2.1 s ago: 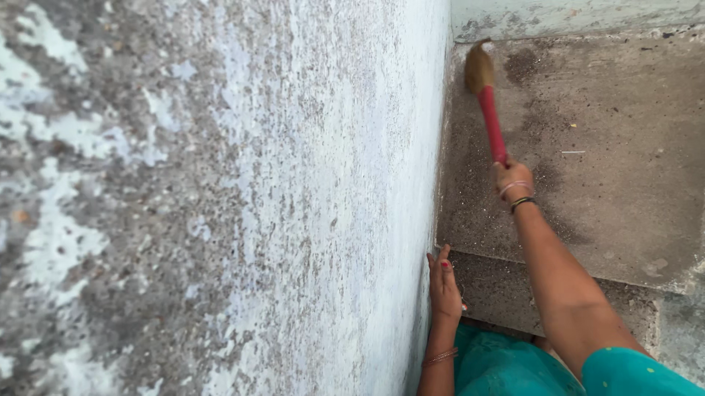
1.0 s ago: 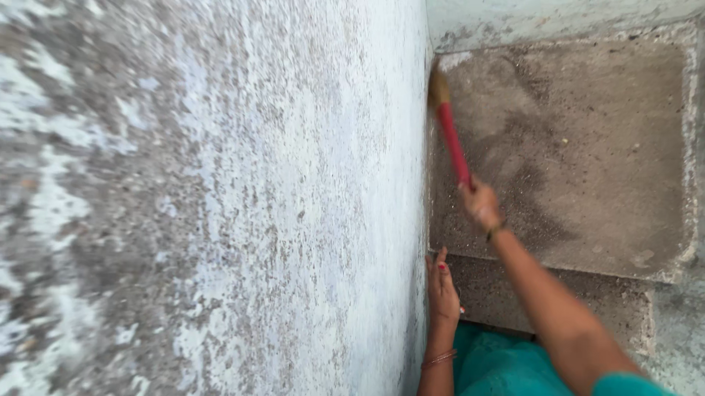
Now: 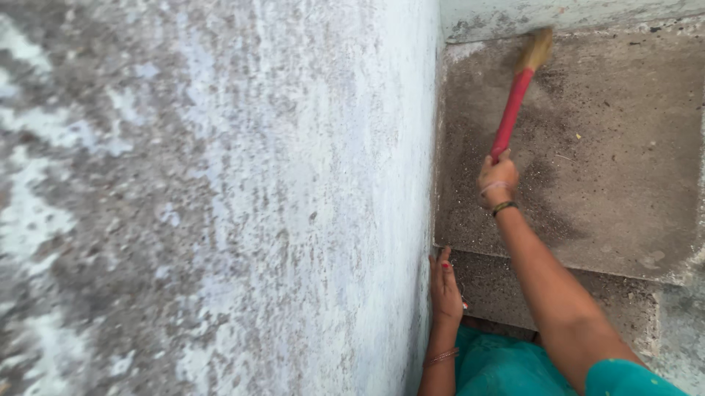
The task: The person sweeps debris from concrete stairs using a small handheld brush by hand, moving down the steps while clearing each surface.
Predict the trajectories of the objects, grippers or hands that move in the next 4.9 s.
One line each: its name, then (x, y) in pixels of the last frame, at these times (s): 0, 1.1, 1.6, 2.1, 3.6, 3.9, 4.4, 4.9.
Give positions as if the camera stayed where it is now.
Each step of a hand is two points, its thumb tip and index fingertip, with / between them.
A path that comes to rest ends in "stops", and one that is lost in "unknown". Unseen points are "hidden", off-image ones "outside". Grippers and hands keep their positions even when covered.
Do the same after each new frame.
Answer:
red-handled grass broom: (515, 98) (537, 131) (558, 212) (492, 212) (540, 318) (478, 305) (474, 292) (480, 276)
left hand: (446, 261)/(448, 247) (446, 264)/(446, 245) (468, 313)/(460, 290) (495, 349)/(474, 326) (463, 335)/(450, 311) (451, 329)/(445, 307) (444, 325)/(442, 307) (481, 338)/(466, 300)
right hand: (491, 157)/(505, 150) (587, 181)/(590, 176) (692, 275)/(656, 244) (554, 246)/(553, 235) (564, 391)/(570, 367) (516, 374)/(524, 348) (505, 364)/(514, 337) (509, 330)/(517, 309)

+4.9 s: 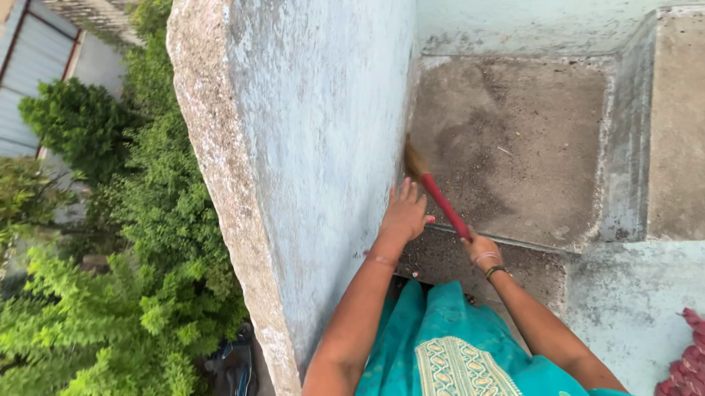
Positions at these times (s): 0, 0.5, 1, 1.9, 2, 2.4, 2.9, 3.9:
red-handled grass broom: (437, 196) (445, 195) (445, 169) (435, 113) (432, 119) (444, 89) (460, 67) (447, 81)
left hand: (432, 218)/(422, 195) (432, 185)/(432, 156) (390, 142)/(400, 99) (388, 113)/(389, 69) (387, 116)/(388, 68) (406, 130)/(392, 71) (410, 128)/(397, 73) (417, 120)/(397, 60)
right hand: (459, 236)/(466, 223) (459, 228)/(468, 215) (458, 222)/(464, 220) (439, 160)/(449, 150) (446, 157)/(451, 158) (452, 123)/(459, 119) (470, 103)/(472, 104) (454, 129)/(465, 119)

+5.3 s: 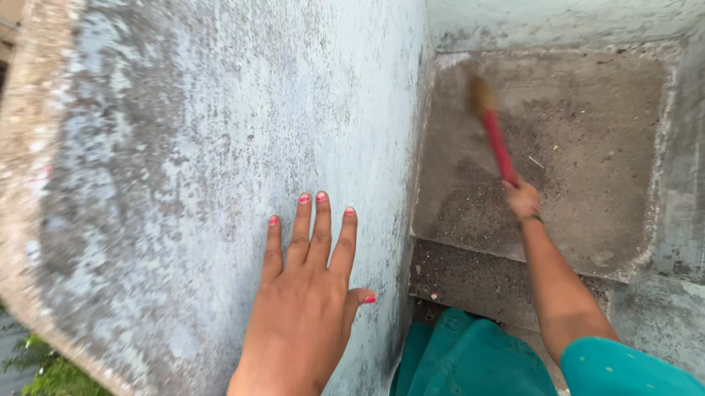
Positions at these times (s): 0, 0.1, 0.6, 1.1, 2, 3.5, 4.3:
red-handled grass broom: (493, 132) (534, 159) (485, 178) (446, 197) (520, 220) (480, 255) (511, 309)
left hand: (372, 294)/(350, 210) (376, 293)/(355, 210) (373, 297)/(352, 215) (372, 298)/(350, 214) (381, 303)/(348, 220) (368, 329)/(346, 244) (380, 351)/(363, 265)
right hand: (501, 178)/(510, 166) (527, 202)/(527, 192) (498, 227)/(509, 217) (472, 248)/(480, 236) (501, 273)/(518, 267) (510, 309)/(521, 296) (524, 362)/(527, 374)

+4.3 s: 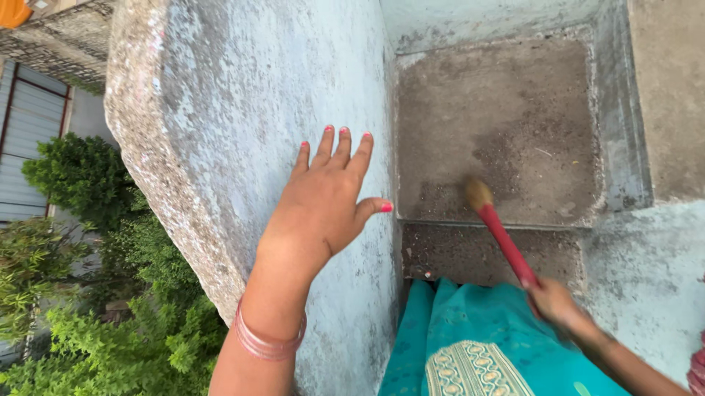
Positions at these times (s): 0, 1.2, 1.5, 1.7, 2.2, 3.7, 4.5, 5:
red-handled grass broom: (500, 235) (434, 135) (451, 231) (470, 255) (458, 172) (466, 214) (428, 89) (435, 61)
left hand: (388, 204)/(363, 134) (375, 187)/(345, 125) (372, 185)/(340, 121) (372, 182)/(339, 118) (375, 180)/(339, 118) (401, 241)/(383, 167) (381, 88)/(369, 13) (386, 85)/(359, 15)
right hand: (520, 277)/(524, 289) (471, 159)/(474, 152) (519, 228)/(501, 223) (542, 241)/(512, 238) (508, 196)/(514, 193) (468, 256)/(480, 251) (450, 120)/(456, 120) (453, 93)/(453, 100)

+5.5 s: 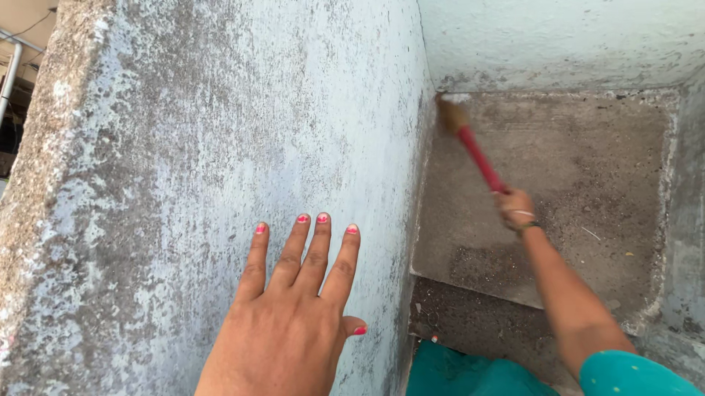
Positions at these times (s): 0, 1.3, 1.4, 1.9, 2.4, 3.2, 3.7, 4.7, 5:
red-handled grass broom: (470, 145) (639, 171) (635, 164) (645, 167) (643, 206) (653, 229) (608, 223) (602, 235) (641, 241)
left hand: (367, 323)/(345, 235) (330, 319)/(320, 237) (339, 324)/(339, 240) (311, 319)/(315, 241) (302, 307)/(309, 234) (306, 274)/(297, 195) (281, 289)/(279, 213) (356, 305)/(355, 213) (363, 318)/(362, 229)
right hand: (494, 192)/(497, 187) (607, 222)/(606, 223) (612, 215)/(610, 215) (626, 203)/(620, 207) (613, 257)/(605, 264) (636, 310)/(639, 313) (626, 307)/(638, 285) (616, 329)/(629, 303) (645, 299)/(651, 291)

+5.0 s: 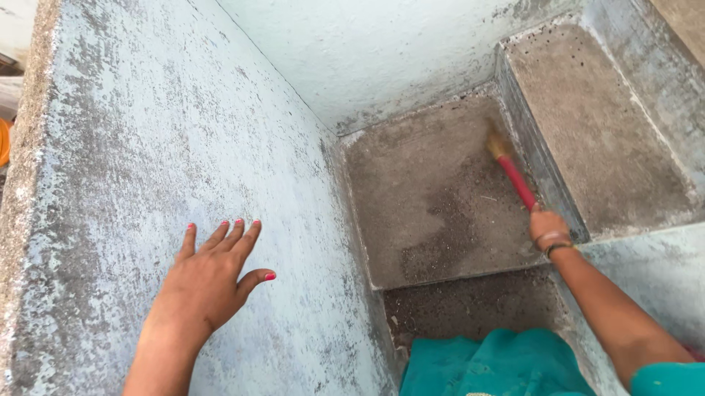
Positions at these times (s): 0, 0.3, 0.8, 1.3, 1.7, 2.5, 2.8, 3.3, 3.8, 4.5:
red-handled grass broom: (511, 171) (501, 205) (509, 243) (526, 242) (517, 192) (556, 286) (543, 275) (540, 315) (521, 342) (559, 338)
left hand: (272, 275)/(256, 219) (279, 277)/(262, 225) (346, 373)/(344, 303) (420, 354)/(391, 319) (470, 290)/(449, 251) (479, 292)/(451, 259) (478, 293)/(452, 261) (475, 302)/(454, 268) (472, 311)/(455, 275) (471, 311)/(453, 276)
right hand: (534, 209)/(538, 203) (545, 270)/(544, 246) (555, 305)/(561, 282) (546, 303)/(554, 289) (521, 228)/(520, 233) (552, 315)/(542, 326) (535, 325)/(533, 322) (529, 353)/(520, 355) (524, 377)/(516, 377) outside

